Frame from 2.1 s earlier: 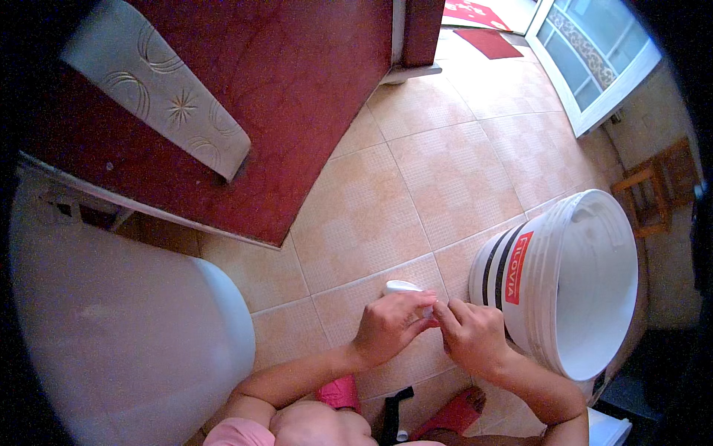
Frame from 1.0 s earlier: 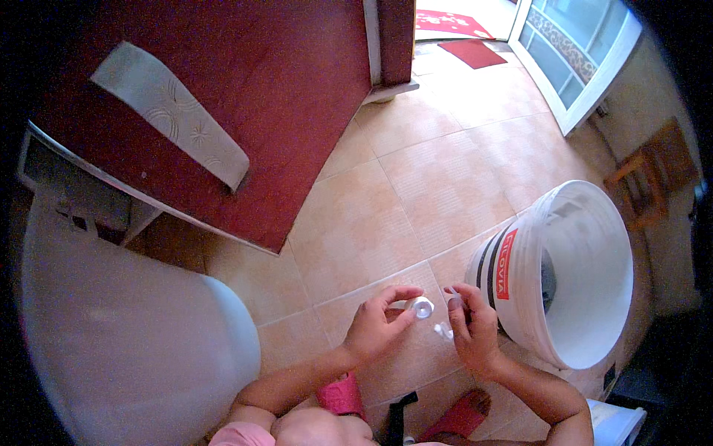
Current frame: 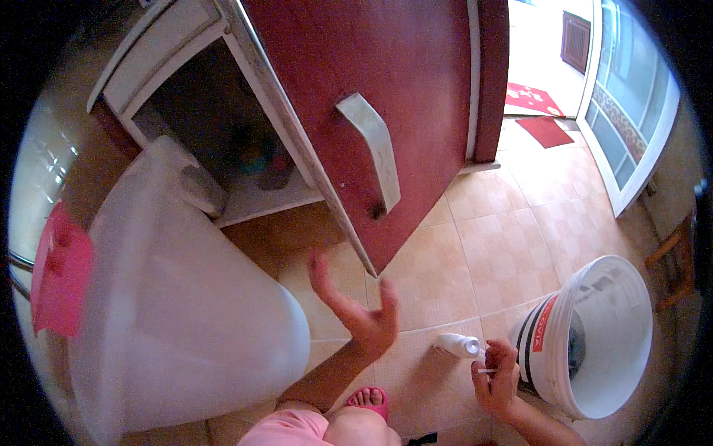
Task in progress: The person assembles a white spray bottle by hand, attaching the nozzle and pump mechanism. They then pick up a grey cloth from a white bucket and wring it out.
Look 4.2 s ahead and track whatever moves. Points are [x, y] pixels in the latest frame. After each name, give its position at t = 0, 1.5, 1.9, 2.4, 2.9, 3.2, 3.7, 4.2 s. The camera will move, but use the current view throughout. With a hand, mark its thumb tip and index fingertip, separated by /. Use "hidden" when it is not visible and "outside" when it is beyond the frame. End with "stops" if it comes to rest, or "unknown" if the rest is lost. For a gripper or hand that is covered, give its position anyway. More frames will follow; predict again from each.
white trigger spray nozzle: [481, 359] [460, 376] [468, 376] [480, 374] [499, 371] stops
pink scrub brush: hidden [374, 137] [373, 167] [499, 337] [584, 378] [528, 364] [528, 360] [574, 372]
left hand: [391, 276]/[332, 256] [347, 153]/[340, 146] [368, 216]/[363, 210] [465, 389]/[466, 385] [470, 363]/[464, 326] [469, 356]/[463, 328] stops
right hand: [475, 362]/[490, 344] [453, 379]/[454, 370] [470, 366]/[478, 350] [478, 351]/[476, 336] [505, 355]/[515, 355] [493, 348]/[499, 356] [480, 343]/[494, 349] [511, 350]/[524, 359]

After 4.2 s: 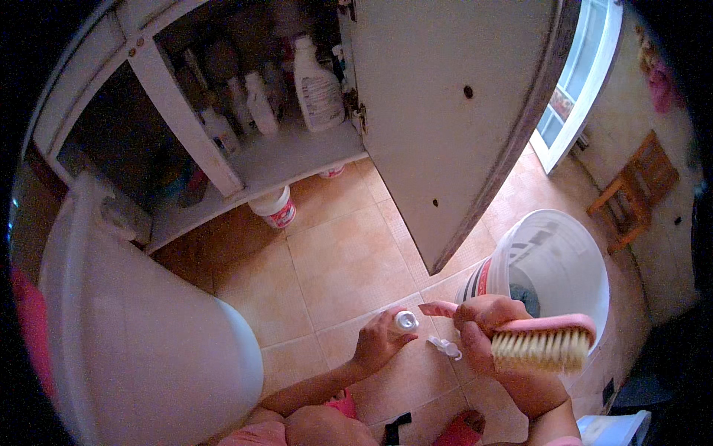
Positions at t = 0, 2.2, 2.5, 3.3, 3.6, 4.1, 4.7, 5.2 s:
red cabinet door with metal handle: [455, 98] [455, 98] [455, 98] [458, 78] [459, 83] [456, 101] stops
pink scrub brush: [521, 334] [486, 314] [363, 284] [291, 119] stops
left hand: [415, 333]/[403, 311] [408, 351]/[406, 318] [378, 318]/[374, 310] [280, 152]/[263, 146] [360, 253]/[360, 250] [407, 329]/[406, 314] stops
right hand: [448, 323]/[465, 329] [444, 333]/[457, 305] [386, 346]/[392, 294] [434, 293]/[457, 258] [437, 291]/[457, 264] [415, 326]/[415, 309] [406, 332]/[404, 314] [406, 330]/[401, 311]

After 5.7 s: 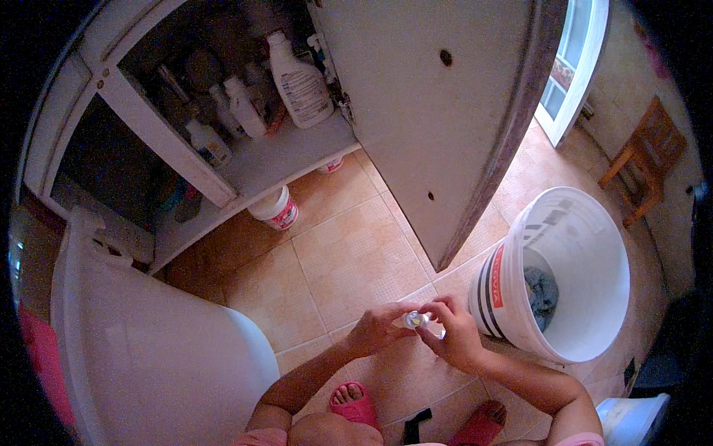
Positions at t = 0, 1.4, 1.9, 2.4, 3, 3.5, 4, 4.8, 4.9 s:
left hand: [416, 333]/[417, 304] [420, 333]/[413, 310] [419, 336]/[413, 311] [417, 336]/[412, 309] [415, 331]/[409, 323] [416, 331]/[410, 321] [417, 332]/[408, 302] [410, 336]/[404, 288] [410, 338]/[402, 286]
right hand: [420, 327]/[424, 312] [419, 329]/[418, 326] [418, 329]/[416, 324] [422, 326]/[419, 318] [421, 322]/[416, 313] [424, 321]/[419, 313] [417, 332]/[417, 324] [414, 330]/[412, 313] [412, 331]/[409, 318]

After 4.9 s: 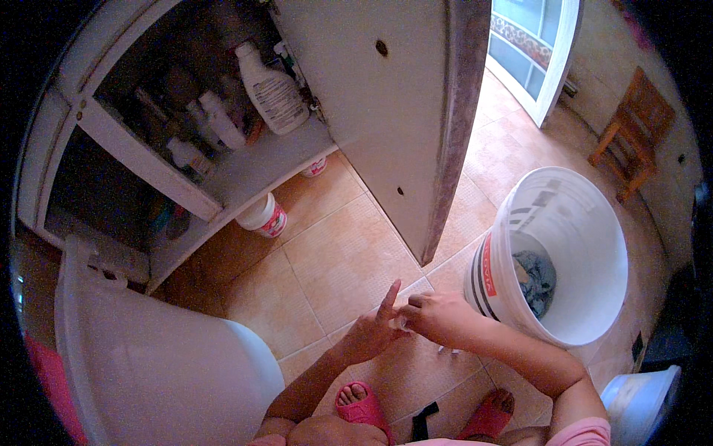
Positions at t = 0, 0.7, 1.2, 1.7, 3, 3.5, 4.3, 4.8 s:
white spray bottle body: [400, 321] [397, 311] [398, 309] [405, 316] [421, 320] [417, 324] stops
left hand: [408, 333]/[394, 282] [414, 336]/[406, 297] [414, 333]/[413, 311] [416, 336]/[417, 310] [433, 346]/[438, 318] [437, 353]/[444, 327] [440, 344]/[434, 317] [442, 343]/[435, 317]
right hand: [408, 326]/[404, 313] [411, 326]/[405, 307] [417, 329]/[418, 324] [418, 328]/[421, 319] [436, 338]/[444, 328] [450, 345]/[460, 342] [446, 343]/[456, 335] [450, 341]/[457, 334]

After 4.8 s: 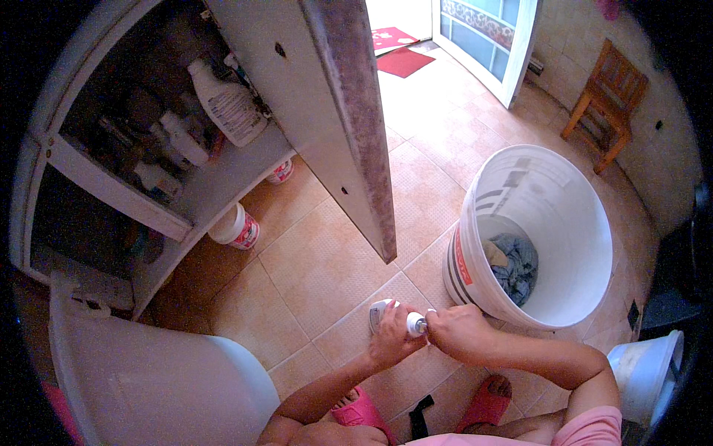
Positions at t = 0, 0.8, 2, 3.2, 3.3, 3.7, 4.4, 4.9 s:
white spray bottle body: [394, 319] [392, 320] [388, 329] [377, 318] [377, 317] [377, 323] [396, 322] [397, 319]
left hand: [426, 336]/[415, 310] [427, 337]/[413, 311] [391, 332]/[388, 313] [374, 342]/[374, 336] [374, 343]/[374, 337] [365, 344]/[361, 338] [386, 339]/[388, 326] [381, 344]/[386, 328]
right hand: [432, 333]/[438, 325] [429, 330]/[433, 327] [400, 335]/[395, 315] [369, 332]/[365, 319] [366, 336]/[362, 325] [352, 336]/[356, 323] [367, 336]/[372, 320] [368, 331]/[370, 321]

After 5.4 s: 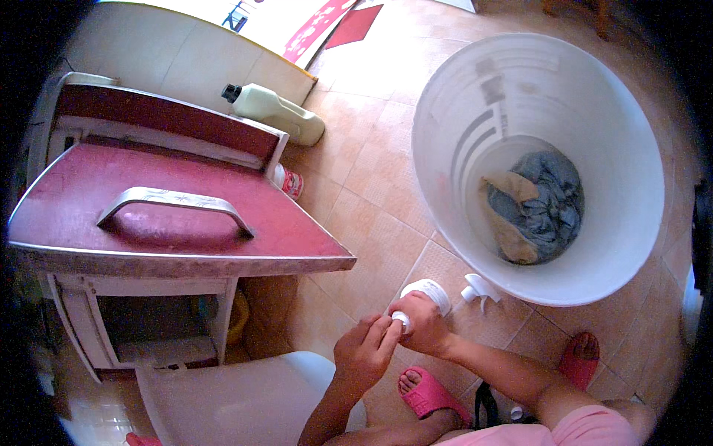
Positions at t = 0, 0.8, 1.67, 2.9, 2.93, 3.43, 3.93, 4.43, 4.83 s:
white spray bottle body: [421, 302] [421, 302] [419, 300] [419, 301] [419, 301] [416, 302] [406, 304] stops
left hand: [393, 333]/[396, 322] [397, 336]/[397, 322] [402, 333]/[402, 319] [402, 325]/[395, 321] [402, 325]/[395, 321] [397, 329]/[392, 316] [409, 331]/[391, 307] [416, 328]/[394, 308] [407, 330]/[401, 319]
right hand: [386, 323]/[393, 313] [392, 325]/[395, 313] [395, 321]/[397, 312] [394, 318]/[395, 308] [394, 317]/[395, 308] [393, 322]/[399, 307] [411, 326]/[394, 308] [414, 325]/[404, 310] [417, 324]/[404, 305]

